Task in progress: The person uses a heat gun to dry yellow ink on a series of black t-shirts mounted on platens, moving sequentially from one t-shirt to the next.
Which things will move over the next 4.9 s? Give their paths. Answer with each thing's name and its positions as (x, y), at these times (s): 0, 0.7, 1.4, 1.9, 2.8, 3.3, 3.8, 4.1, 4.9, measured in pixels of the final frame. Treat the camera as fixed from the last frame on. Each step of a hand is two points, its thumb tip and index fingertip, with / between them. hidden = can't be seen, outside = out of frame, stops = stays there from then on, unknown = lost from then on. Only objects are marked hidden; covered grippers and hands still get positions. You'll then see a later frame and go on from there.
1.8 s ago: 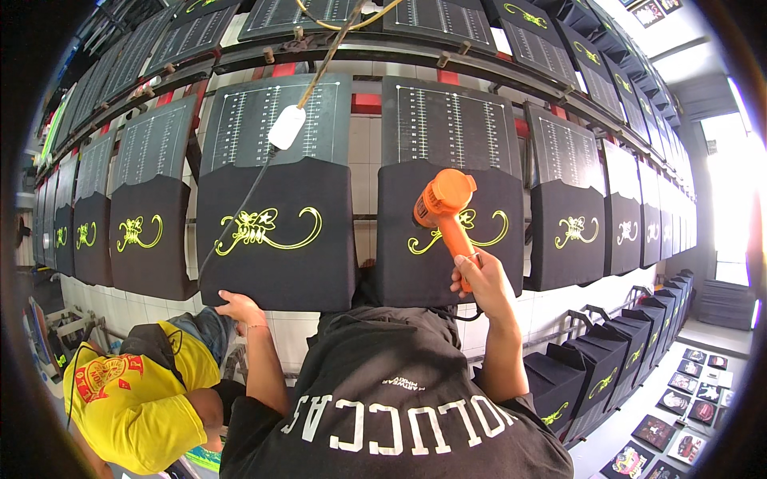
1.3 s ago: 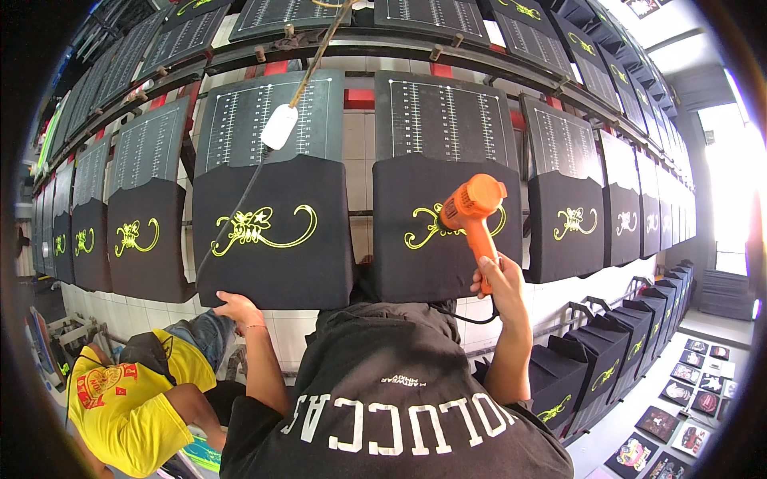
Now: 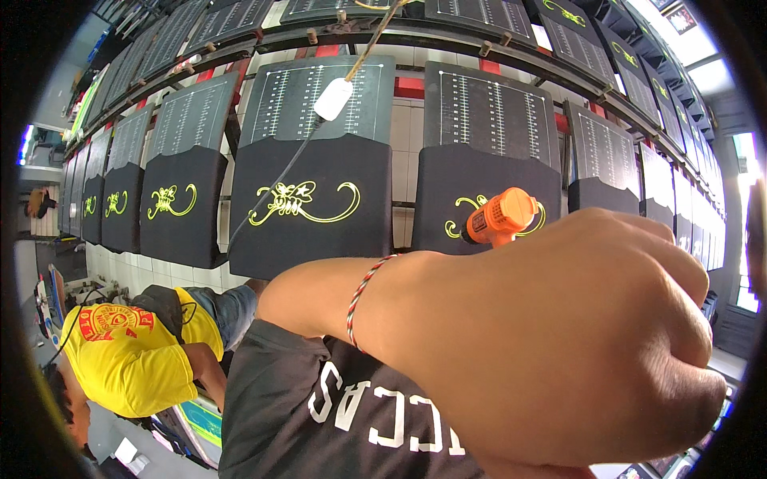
orange heat gun: (501, 219) (482, 209) (531, 214) (446, 216) (259, 141) (335, 166) (334, 171) (339, 167) (349, 185)
power cord with white socket: (333, 99) (333, 99) (324, 96) (91, 190) (101, 210) (115, 198) (134, 186) (135, 175) (139, 186)
left hand: (591, 472)/(622, 385) (621, 470)/(663, 408) (287, 177)/(282, 172) (124, 267)/(129, 268) (110, 244)/(112, 245) (123, 237)/(124, 239) (139, 232)/(139, 234) (142, 230)/(141, 231) (156, 234)/(150, 235)
right hand: (474, 261)/(470, 262) (478, 268)/(475, 267) (526, 261)/(521, 263) (463, 269)/(450, 266) (264, 183)/(277, 187) (326, 218)/(336, 223) (326, 225)/(334, 229) (331, 219)/(340, 223) (340, 238)/(346, 244)

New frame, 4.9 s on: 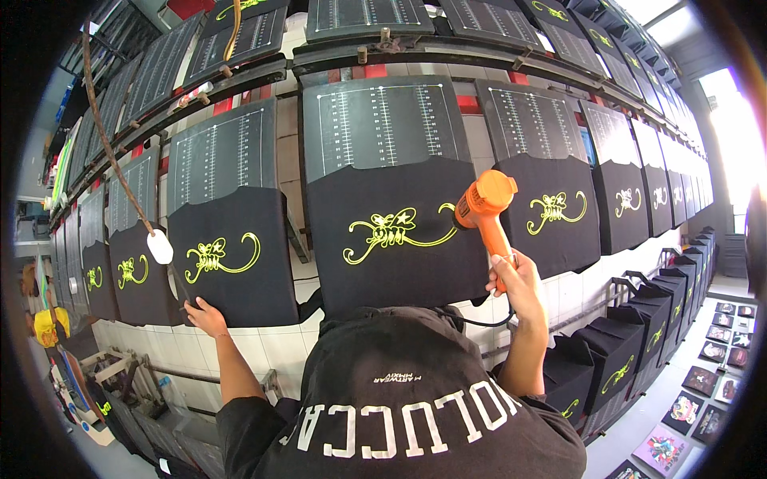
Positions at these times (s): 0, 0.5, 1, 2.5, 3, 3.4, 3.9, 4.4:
orange heat gun: (485, 207) (481, 225) (457, 234) (427, 193) (427, 208) (403, 209) (381, 202) (409, 222)
power cord with white socket: (159, 247) (162, 241) (165, 237) (171, 236) (173, 236) (182, 235) (187, 232) (193, 229)
right hand: (492, 255)/(491, 260) (489, 275)/(487, 278) (473, 286)/(471, 285) (444, 242)/(443, 248) (439, 260)/(438, 263) (412, 262)/(414, 268) (393, 253)/(394, 256) (408, 274)/(411, 275)

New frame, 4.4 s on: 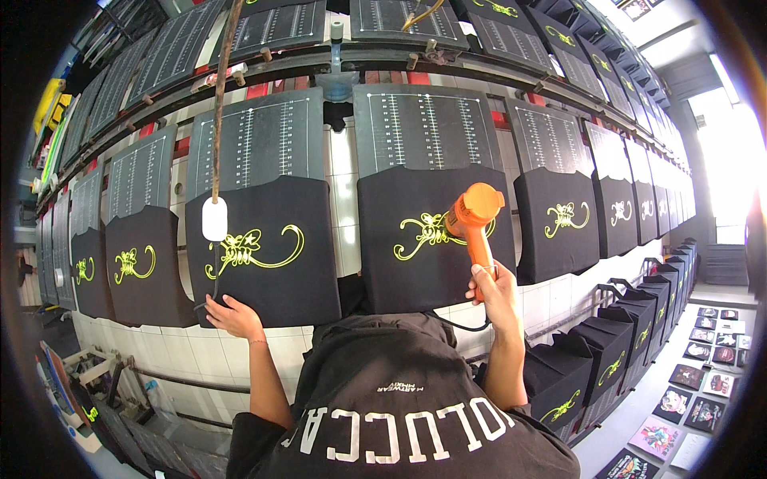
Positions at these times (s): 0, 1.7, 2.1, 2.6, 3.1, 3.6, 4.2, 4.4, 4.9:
orange heat gun: (473, 219) (433, 208) (428, 208) (468, 218) (456, 224) (449, 233) (430, 245) (424, 242) (396, 242)
power cord with white socket: (215, 219) (217, 215) (217, 213) (215, 210) (209, 206) (208, 205) (213, 200) (214, 199) (102, 261)
left hand: (224, 297)/(208, 297) (225, 297)/(208, 296) (225, 296)/(208, 295) (224, 296)/(207, 295) (223, 295)/(206, 294) (222, 295)/(206, 294) (223, 295)/(206, 294) (224, 295)/(207, 294) (133, 326)/(135, 329)
right hand: (474, 265)/(471, 267) (443, 260)/(439, 258) (441, 260)/(440, 261) (473, 263)/(468, 266) (466, 275)/(463, 272) (466, 283)/(462, 281) (453, 296)/(450, 294) (447, 293)/(444, 290) (412, 298)/(411, 293)

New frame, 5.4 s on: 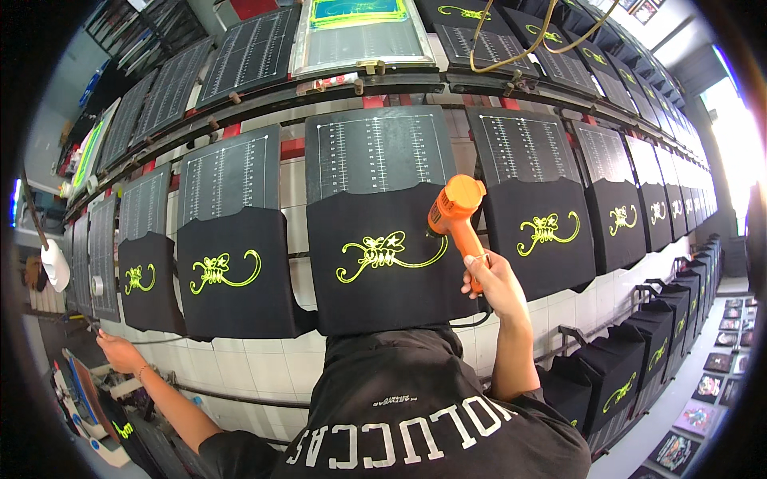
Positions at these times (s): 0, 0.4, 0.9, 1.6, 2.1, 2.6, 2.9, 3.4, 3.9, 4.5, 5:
orange heat gun: (457, 212) (446, 214) (455, 211) (467, 235) (453, 252) (421, 254) (402, 248) (413, 229) (414, 219) (399, 231) (379, 226)
power cord with white socket: (55, 266) (89, 268) (160, 245) (184, 255) (185, 249) (198, 240) (199, 235) (205, 239) stops
left hand: (102, 328)/(104, 335) (124, 314)/(127, 320) (168, 309)/(169, 313) (189, 319)/(188, 320) (193, 314)/(189, 316) (205, 311)/(194, 314) stops
right hand: (468, 258)/(465, 263) (455, 260)/(456, 267) (459, 253)/(460, 261) (471, 279)/(469, 284) (460, 297)/(457, 303) (427, 302)/(428, 305) (411, 297)/(414, 301) (419, 278)/(419, 283) (417, 266)/(418, 272) (410, 278)/(412, 282) (392, 275)/(395, 278)

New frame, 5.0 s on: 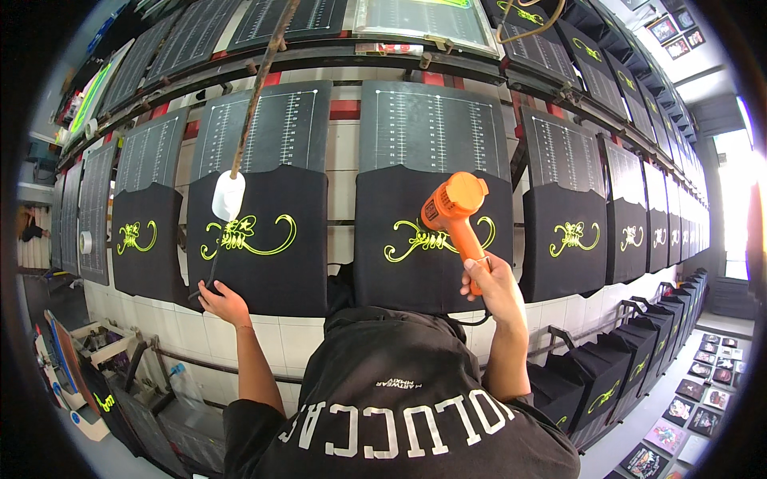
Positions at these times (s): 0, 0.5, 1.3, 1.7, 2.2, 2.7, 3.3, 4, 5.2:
orange heat gun: (455, 210) (463, 213) (417, 212) (449, 217) (475, 230) (473, 239) (454, 230) (449, 231) (416, 257)
power cord with white socket: (228, 195) (231, 193) (232, 188) (232, 185) (240, 177) (196, 159) (199, 162) (227, 142) (247, 131)
right hand: (466, 261)/(464, 264) (467, 263)/(465, 265) (434, 267)/(435, 267) (460, 268)/(457, 270) (476, 277)/(471, 281) (474, 286)/(469, 292) (453, 280)/(451, 285) (445, 282)/(444, 284) (412, 310)/(412, 312)

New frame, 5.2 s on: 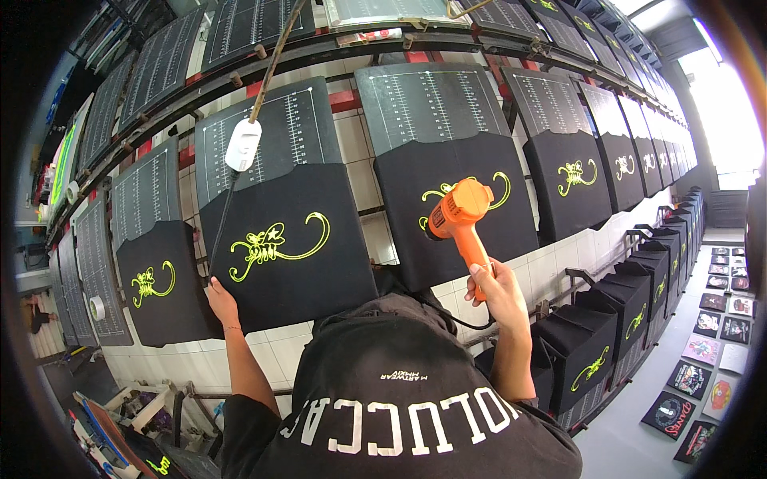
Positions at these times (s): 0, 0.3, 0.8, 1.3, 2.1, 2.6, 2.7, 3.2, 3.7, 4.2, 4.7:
orange heat gun: (460, 217) (451, 212) (453, 207) (366, 223) (295, 203) (303, 201) (306, 199) (320, 211) (317, 232) (295, 249) (269, 249)
power cord with white socket: (243, 145) (240, 136) (184, 207) (44, 296) (95, 268) (91, 265) (91, 271) (124, 213) (138, 203) (159, 167) (178, 155)
left hand: (213, 277)/(216, 281) (214, 277)/(216, 282) (189, 336)/(196, 345) (103, 368)/(110, 376) (119, 328)/(123, 333) (122, 325)/(124, 328) (121, 325)/(122, 327) (130, 311)/(129, 312) (134, 309)/(132, 308) (135, 307)/(132, 301) (133, 314)/(129, 311)
right hand: (471, 265)/(468, 269) (464, 261)/(461, 264) (466, 255)/(462, 257) (394, 270)/(393, 276) (306, 253)/(314, 261) (309, 254)/(317, 258) (311, 252)/(318, 256) (323, 264)/(330, 266) (322, 284)/(329, 290) (303, 301)/(309, 304) (278, 302)/(287, 302)

